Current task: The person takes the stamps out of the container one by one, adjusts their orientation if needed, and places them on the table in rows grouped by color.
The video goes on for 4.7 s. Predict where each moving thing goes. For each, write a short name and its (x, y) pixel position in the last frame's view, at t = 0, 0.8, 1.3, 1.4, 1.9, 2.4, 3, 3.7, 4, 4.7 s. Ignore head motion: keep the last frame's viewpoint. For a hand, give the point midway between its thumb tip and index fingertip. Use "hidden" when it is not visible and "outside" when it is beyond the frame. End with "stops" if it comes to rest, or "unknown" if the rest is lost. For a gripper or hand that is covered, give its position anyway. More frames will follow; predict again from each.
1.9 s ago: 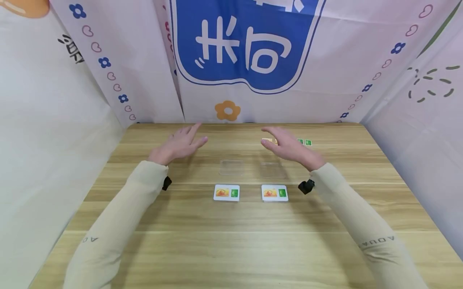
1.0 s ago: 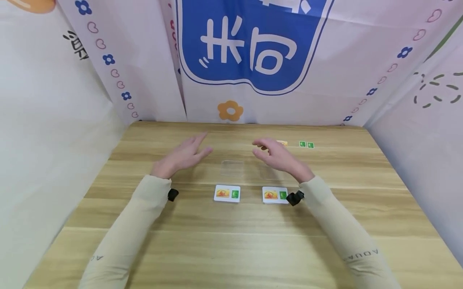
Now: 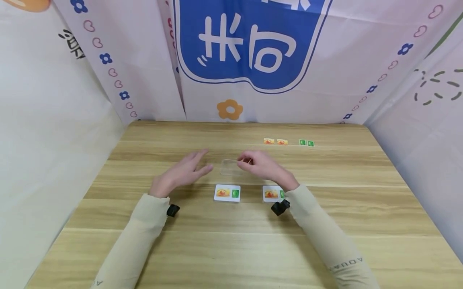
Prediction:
left hand: (204, 157) (209, 173) (211, 182) (211, 184) (211, 189) stops
right hand: (231, 163) (224, 177) (221, 183) (220, 185) (219, 189) (220, 190) (220, 190) (221, 189) (221, 190) (225, 184)

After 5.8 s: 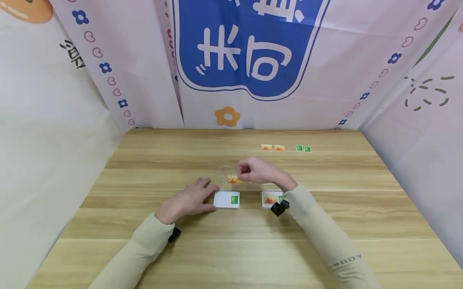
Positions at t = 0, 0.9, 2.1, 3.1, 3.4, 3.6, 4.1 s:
orange-yellow stamp: (234, 180) (241, 169) (246, 161) (248, 155) (249, 154) (250, 153) (252, 150)
right hand: (233, 178) (238, 168) (244, 159) (246, 153) (246, 152) (247, 151) (249, 149)

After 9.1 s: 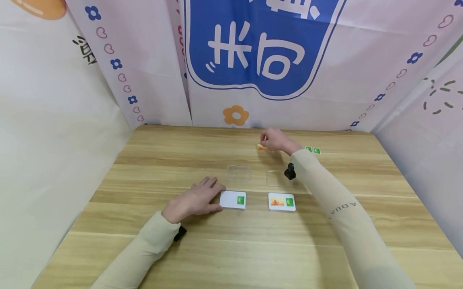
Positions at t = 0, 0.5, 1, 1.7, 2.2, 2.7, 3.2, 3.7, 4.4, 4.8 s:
right hand: (255, 144) (255, 145) (255, 151) (251, 159) (251, 164) (250, 170) (247, 176) (241, 185) (236, 191) (235, 194)

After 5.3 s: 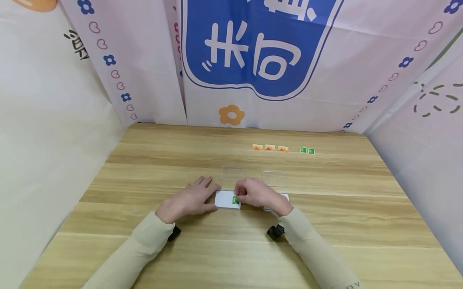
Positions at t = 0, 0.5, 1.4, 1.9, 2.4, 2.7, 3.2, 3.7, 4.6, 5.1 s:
green stamp: (236, 200) (236, 200) (237, 199) (237, 199) (238, 196) (243, 192) (250, 186) (256, 181) (271, 172) (280, 168)
right hand: (230, 197) (230, 197) (231, 196) (231, 195) (234, 194) (239, 189) (245, 184) (251, 179) (266, 169) (274, 164)

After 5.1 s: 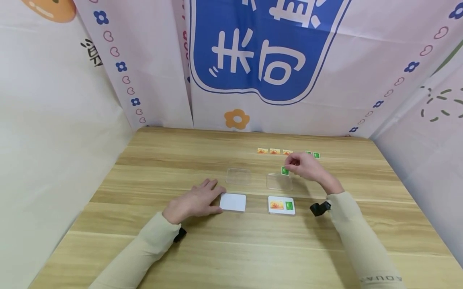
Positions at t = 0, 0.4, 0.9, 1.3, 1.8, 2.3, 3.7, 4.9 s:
green stamp: (285, 171) (294, 165) (302, 161) (307, 158) (314, 155) (317, 154) (325, 154) (325, 156)
right hand: (279, 167) (288, 161) (295, 157) (300, 154) (306, 151) (310, 150) (317, 149) (318, 152)

